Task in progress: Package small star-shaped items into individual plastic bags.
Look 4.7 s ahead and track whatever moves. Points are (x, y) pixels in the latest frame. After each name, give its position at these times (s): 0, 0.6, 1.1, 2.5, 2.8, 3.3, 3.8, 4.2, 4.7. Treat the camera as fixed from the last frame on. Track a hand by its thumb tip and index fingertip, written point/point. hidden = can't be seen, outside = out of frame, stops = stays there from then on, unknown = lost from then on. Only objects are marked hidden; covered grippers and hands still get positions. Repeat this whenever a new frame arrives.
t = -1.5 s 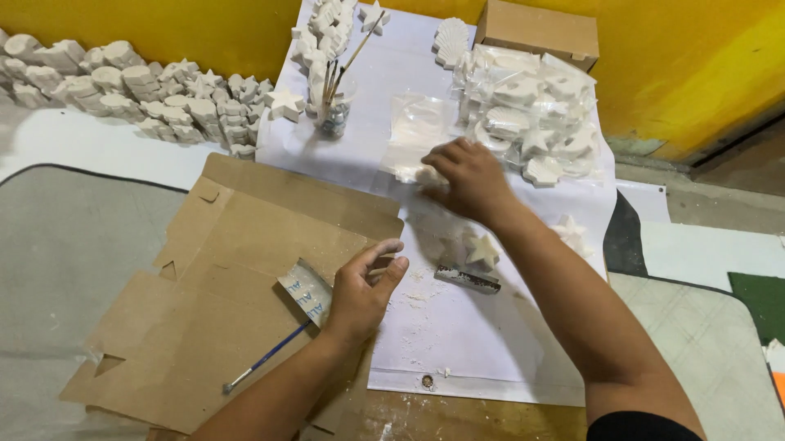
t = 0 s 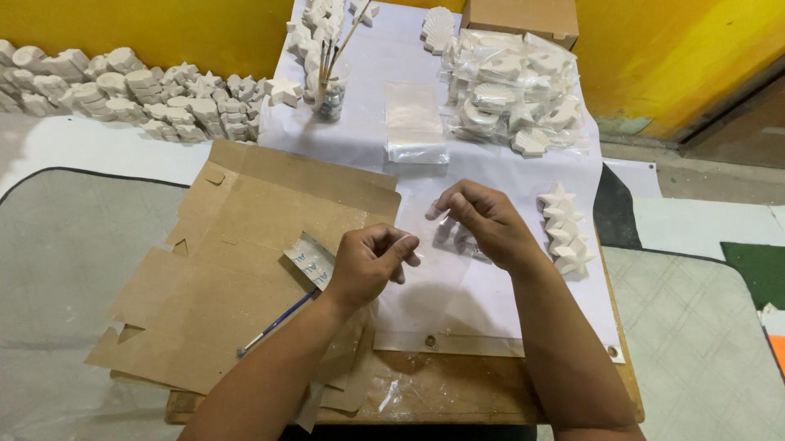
white plaster star: (573, 258) (573, 258) (573, 258) (468, 158) (446, 175) (450, 180) (436, 190) (432, 200) (420, 214)
clear plastic bag: (429, 243) (429, 267) (438, 273) (428, 224) (430, 229) (425, 234) (431, 238) (438, 240) (431, 246)
left hand: (415, 238)/(415, 246) (414, 232)/(408, 249) (422, 239)/(418, 245) (423, 231)/(412, 233) (425, 235)/(410, 240) (424, 229)/(407, 237) (428, 233)/(410, 240) (422, 229)/(417, 218) (400, 214)/(421, 213)
right hand: (452, 189)/(440, 203) (441, 239)/(452, 242) (583, 229)/(596, 217) (452, 164)/(462, 141) (430, 189)/(439, 161) (436, 196)/(439, 171) (422, 201)/(425, 177) (426, 190)/(431, 175) (419, 198)/(417, 184)

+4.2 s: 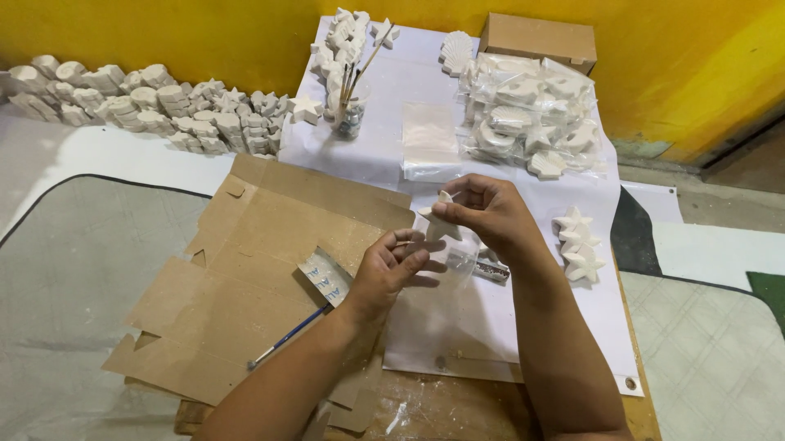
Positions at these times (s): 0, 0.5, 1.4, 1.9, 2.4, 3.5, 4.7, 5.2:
white plaster star: (440, 220) (428, 234) (433, 243) (420, 241) (401, 224) (392, 234) (412, 236) (416, 251)
clear plastic bag: (444, 263) (439, 268) (438, 272) (432, 272) (421, 262) (405, 257) (415, 258) (418, 263)
left hand: (430, 250)/(425, 238) (408, 233)/(430, 233) (413, 235)/(426, 230) (418, 239)/(416, 229) (402, 228)/(389, 208) (384, 218)/(386, 210) (430, 247)/(425, 248) (421, 234)/(428, 254)
right hand: (435, 210)/(440, 195) (428, 218)/(426, 203) (427, 232)/(421, 218) (418, 218)/(421, 226) (424, 226)/(425, 224) (389, 245)/(391, 214) (418, 220)/(412, 211) (417, 243)/(410, 241)

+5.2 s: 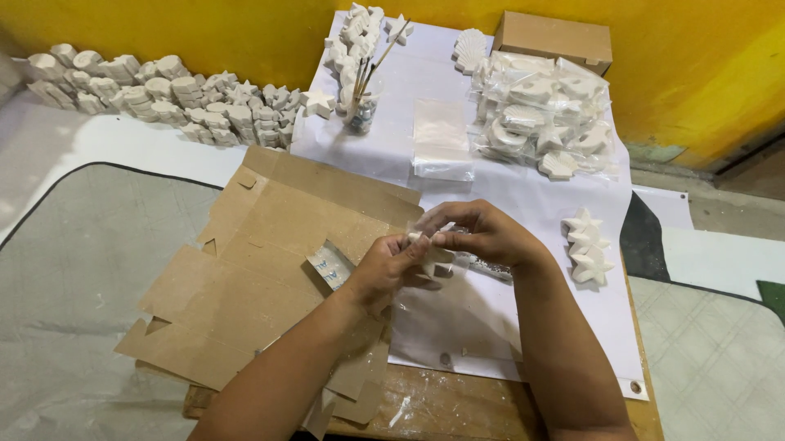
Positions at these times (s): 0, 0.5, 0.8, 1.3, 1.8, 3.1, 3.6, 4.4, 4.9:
white plaster star: (429, 249) (424, 267) (409, 249) (400, 240) (420, 212) (417, 220) (417, 226) (447, 241) (430, 240)
clear plastic bag: (429, 261) (422, 270) (413, 253) (404, 247) (430, 214) (427, 212) (425, 214) (444, 213) (436, 215)
left hand: (434, 232)/(439, 252) (415, 231)/(435, 248) (385, 218)/(411, 228) (363, 203)/(382, 203) (416, 221)/(414, 221) (415, 217)/(409, 207) (411, 211)/(410, 205) (435, 239)/(422, 213) (422, 220)/(426, 224)
right hand: (430, 241)/(423, 239) (415, 234)/(415, 237) (416, 238)/(422, 210) (387, 256)/(398, 251) (424, 203)/(428, 210) (426, 203)/(438, 198) (422, 199)/(430, 207) (457, 193)/(459, 201) (447, 193)/(472, 173)

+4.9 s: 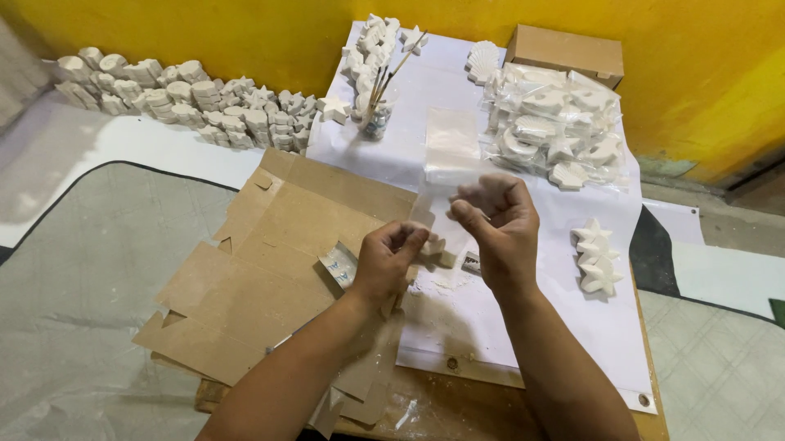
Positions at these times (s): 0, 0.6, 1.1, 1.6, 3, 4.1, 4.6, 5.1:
white plaster star: (435, 249) (409, 244) (402, 252) (409, 253) (399, 247) (405, 247) stops
clear plastic bag: (442, 224) (405, 223) (405, 229) (411, 231) (404, 221) (409, 234) (407, 237) (406, 231)
left hand: (428, 229)/(432, 233) (407, 215)/(396, 207) (379, 204)/(395, 205) (409, 219)/(410, 223) (382, 212)/(376, 201) (407, 233)/(394, 199) (396, 216)/(391, 213) (400, 216)/(402, 215)
right hand: (453, 203)/(479, 184) (412, 223)/(418, 221) (427, 216)/(431, 215) (422, 219)/(431, 210) (416, 223)/(421, 208) (421, 230)/(432, 205) (421, 228)/(429, 218) (416, 236)/(421, 219)

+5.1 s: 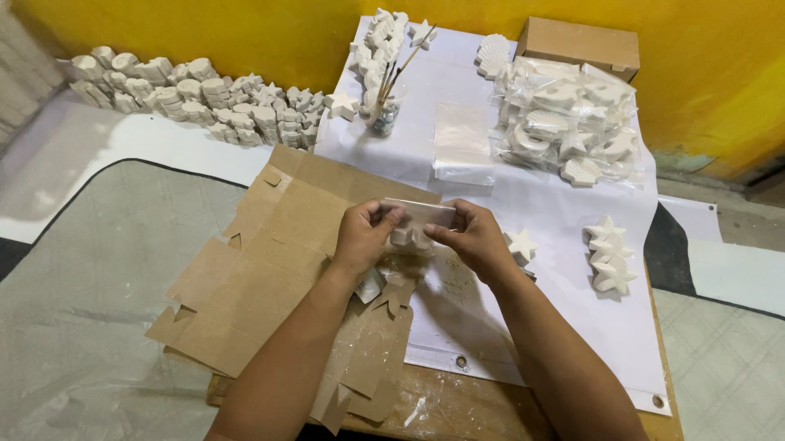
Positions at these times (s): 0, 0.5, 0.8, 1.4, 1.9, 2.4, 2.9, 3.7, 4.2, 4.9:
left hand: (408, 210)/(410, 209) (395, 203)/(397, 203) (389, 207)/(376, 188) (387, 205)/(372, 190) (425, 237)/(412, 213) (410, 219)/(405, 226) (401, 208)/(402, 224) (409, 205)/(404, 217) (398, 199)/(401, 214) (410, 206)/(406, 214)
right hand: (424, 231)/(430, 213) (429, 218)/(429, 211) (435, 224)/(444, 192) (419, 242)/(425, 216) (425, 235)/(429, 219) (422, 221)/(424, 219) (421, 215)/(421, 220) (429, 212)/(421, 223) (436, 201)/(424, 220) (423, 211)/(418, 222)

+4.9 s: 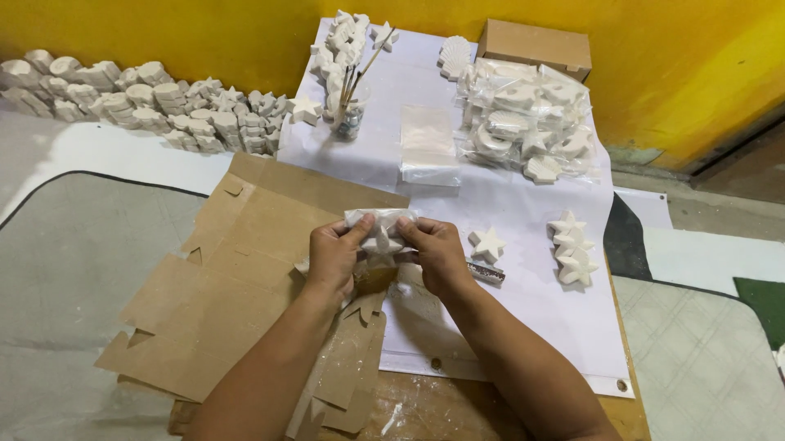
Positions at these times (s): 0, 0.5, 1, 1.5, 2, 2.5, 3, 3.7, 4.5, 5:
white plaster star: (381, 243) (463, 190) (565, 96) (548, 90) (554, 94) stops
clear plastic bag: (381, 234) (464, 178) (566, 91) (547, 86) (556, 90) stops
clear plastic bag: (429, 146) (429, 146) (429, 146) (429, 146) (429, 146) (429, 147) (430, 157) (422, 226) (423, 300) (422, 283)
left hand: (381, 212)/(378, 220) (360, 206)/(363, 215) (366, 209)/(370, 215) (371, 211)/(373, 212) (377, 215)/(373, 210) (381, 214)/(374, 210) (386, 213)/(382, 209) (419, 245)/(417, 255) (432, 259)/(431, 261) (431, 264)/(429, 256)
right hand: (394, 216)/(390, 228) (486, 158)/(480, 167) (592, 76)/(600, 88) (570, 73)/(580, 83) (560, 62)/(575, 60) (449, 178)/(445, 178) (459, 152)/(459, 155) (452, 208)/(447, 194) (450, 250)/(464, 240) (558, 272)/(590, 263)

